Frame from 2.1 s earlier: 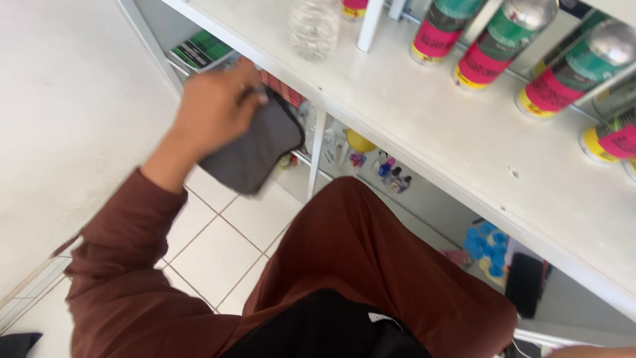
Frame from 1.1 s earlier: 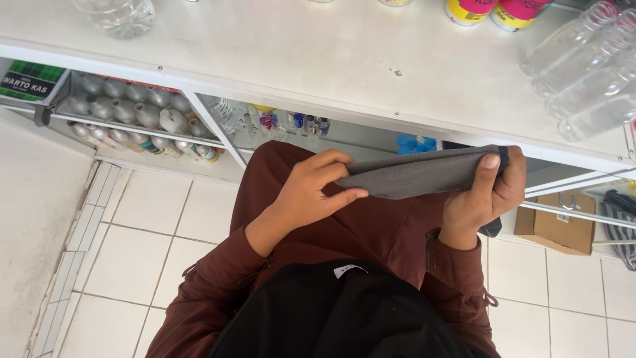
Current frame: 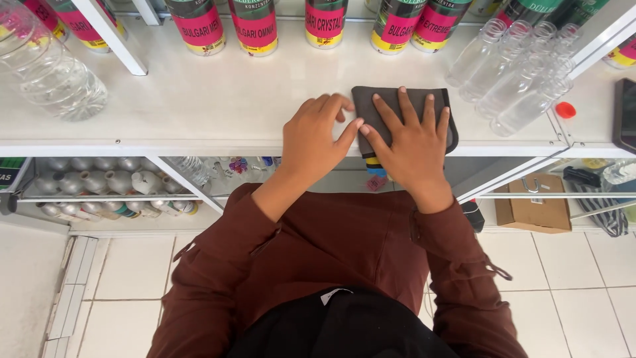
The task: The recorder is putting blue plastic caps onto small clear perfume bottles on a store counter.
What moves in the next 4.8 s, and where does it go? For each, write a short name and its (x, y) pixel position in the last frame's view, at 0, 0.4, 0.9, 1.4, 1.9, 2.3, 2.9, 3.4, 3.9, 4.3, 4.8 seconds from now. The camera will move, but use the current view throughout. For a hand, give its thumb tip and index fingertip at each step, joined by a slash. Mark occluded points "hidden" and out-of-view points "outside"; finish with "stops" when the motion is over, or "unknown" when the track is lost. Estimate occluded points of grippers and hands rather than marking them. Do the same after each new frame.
gray and yellow cleaning cloth: (402, 119) (423, 104) (281, 118) (390, 87) (213, 84) (170, 129) (369, 79) (256, 103) (447, 125) (396, 115) (150, 123)
left hand: (357, 120)/(347, 111) (291, 168)/(286, 170) (293, 214)/(293, 217) (228, 236)/(233, 241) (265, 268)/(264, 268) (269, 260)/(268, 261) (275, 268)/(272, 264) (273, 263)/(275, 260) (277, 256)/(272, 259) (278, 259)/(271, 261) (276, 262)/(270, 263)
right hand: (364, 129)/(377, 97) (397, 122)/(395, 86) (259, 154)/(247, 114) (351, 91)/(366, 61) (166, 90)/(193, 57) (141, 161)/(118, 126) (328, 80)/(347, 51) (220, 124)/(217, 87) (407, 133)/(420, 98) (356, 125)/(365, 88) (121, 164)/(103, 115)

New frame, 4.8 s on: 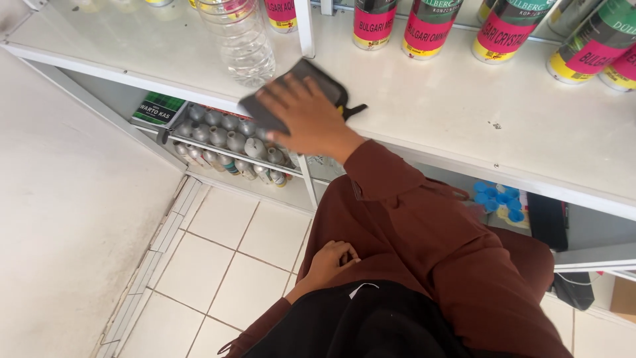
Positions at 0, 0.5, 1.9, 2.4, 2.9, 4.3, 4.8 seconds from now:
gray and yellow cleaning cloth: (294, 99) (437, 101) (494, 290) stops
blue plastic cap: hidden hidden hidden hidden (506, 142) (492, 122) (492, 122)
small clear perfume bottle: hidden hidden hidden hidden hidden outside (490, 92)
right hand: (271, 129)/(271, 84) (391, 121)/(411, 74) (498, 223)/(501, 216) (481, 218)/(481, 215) (496, 153)/(506, 119) (628, 161)/outside (465, 110)/(490, 87)

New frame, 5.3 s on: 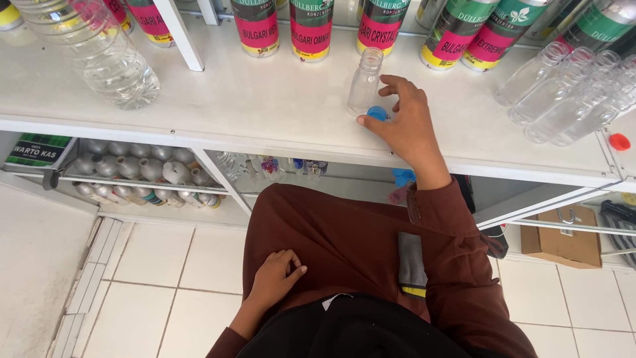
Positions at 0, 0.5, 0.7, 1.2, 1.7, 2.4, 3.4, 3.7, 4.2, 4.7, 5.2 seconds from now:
blue plastic cap: (377, 113) (413, 62) (407, 36) (368, 57) (363, 68) (362, 67) (362, 59) (338, 55) (202, 38) hidden hidden
small clear perfume bottle: (365, 82) (365, 82) (365, 82) (365, 82) (359, 86) (357, 90) (358, 89) (333, 82) (208, 61) (199, 55) (216, 51)
left hand: (304, 269)/(295, 269) (306, 272)/(294, 270) (308, 273)/(297, 270) (344, 138)/(331, 114) (372, 101)/(355, 73) (377, 98)/(356, 70) (365, 109)/(349, 66) (341, 103)/(322, 68) (228, 77)/(193, 55) (220, 71)/(185, 56) unknown
right hand: (361, 121)/(382, 79) (394, 77)/(409, 50) (403, 43)/(430, 29) (363, 68)/(366, 38) (366, 63)/(362, 48) (367, 59)/(359, 53) (356, 60)/(361, 45) (373, 51)/(385, 43) (380, 44)/(382, 46) (380, 48)/(380, 50) (441, 116)/(432, 112)

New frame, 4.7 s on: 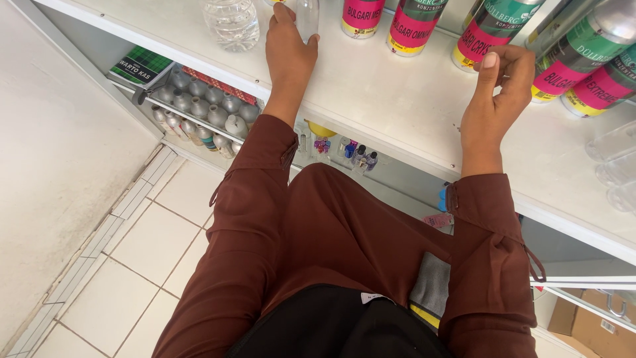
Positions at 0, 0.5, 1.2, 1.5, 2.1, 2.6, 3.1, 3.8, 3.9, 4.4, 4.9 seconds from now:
small clear perfume bottle: (306, 17) (328, 19) stops
blue plastic cap: hidden hidden hidden hidden (459, 210) (508, 134) (499, 139) stops
small clear perfume bottle: hidden hidden hidden hidden hidden hidden outside (609, 153) (564, 135) (494, 110) (494, 111)
right hand: (493, 54)/(490, 57) (539, 142)/(527, 135) (502, 224)/(502, 224) (487, 231)/(487, 227) (445, 222)/(458, 207) (488, 143)/(520, 107) outside (625, 156)/outside (588, 140)/(613, 146) (497, 106)/(517, 104) (510, 110)/(526, 100)

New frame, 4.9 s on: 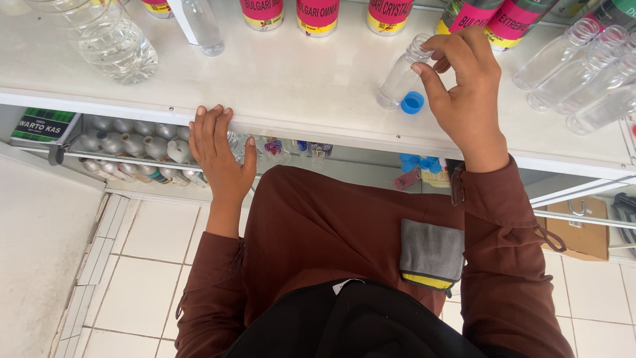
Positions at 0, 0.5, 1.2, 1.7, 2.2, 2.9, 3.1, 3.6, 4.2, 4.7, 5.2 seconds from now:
blue plastic cap: (412, 102) (412, 102) (412, 102) (412, 102) (440, 79) (420, 34) (419, 36) (411, 44) (414, 41) stops
left hand: (250, 136)/(229, 111) (251, 136)/(229, 111) (251, 136)/(229, 111) (251, 131)/(225, 109) (409, 92)/(384, 38) (405, 85)/(396, 51) (405, 86)/(396, 51) (405, 87)/(395, 55) (401, 86)/(394, 50) (402, 89)/(395, 45) (402, 92)/(393, 57)
right hand: (418, 67)/(428, 54) (419, 67)/(428, 54) (421, 70)/(427, 53) (413, 95)/(439, 42) (429, 89)/(430, 66) (411, 40)/(420, 6) (406, 39)/(409, 16) (419, 39)/(405, 32) (431, 34)/(419, 40) (428, 45)/(414, 34) (430, 47)/(416, 48)

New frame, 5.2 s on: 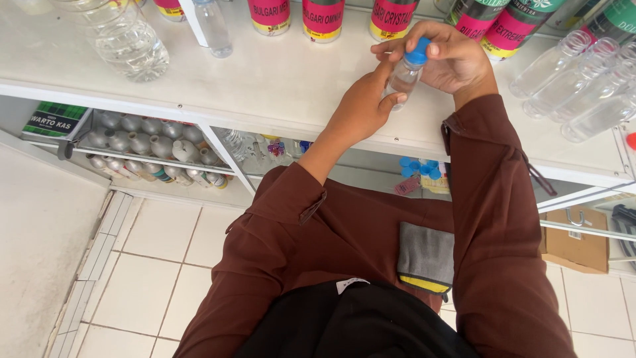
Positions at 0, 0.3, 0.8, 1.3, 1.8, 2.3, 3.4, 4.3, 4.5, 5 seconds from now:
blue plastic cap: (417, 51) (415, 51) (402, 46) (272, 13) outside outside outside stops
small clear perfume bottle: (401, 80) (400, 79) (392, 79) (278, 50) (241, 37) (244, 37) (215, 36) stops
left hand: (403, 97)/(394, 64) (405, 97)/(397, 65) (381, 122)/(371, 72) (282, 240)/(270, 215) (296, 257)/(282, 227) (297, 257)/(283, 229) (287, 255)/(273, 227) (293, 248)/(279, 223) stops
right hand: (429, 55)/(416, 55) (408, 58)/(408, 36) (388, 95)/(394, 70) (278, 63)/(280, 34) (236, 51)/(246, 24) (237, 53)/(248, 29) (563, 148)/(611, 147) (399, 181)/(406, 169) (399, 184)/(401, 176) (378, 195)/(380, 192)

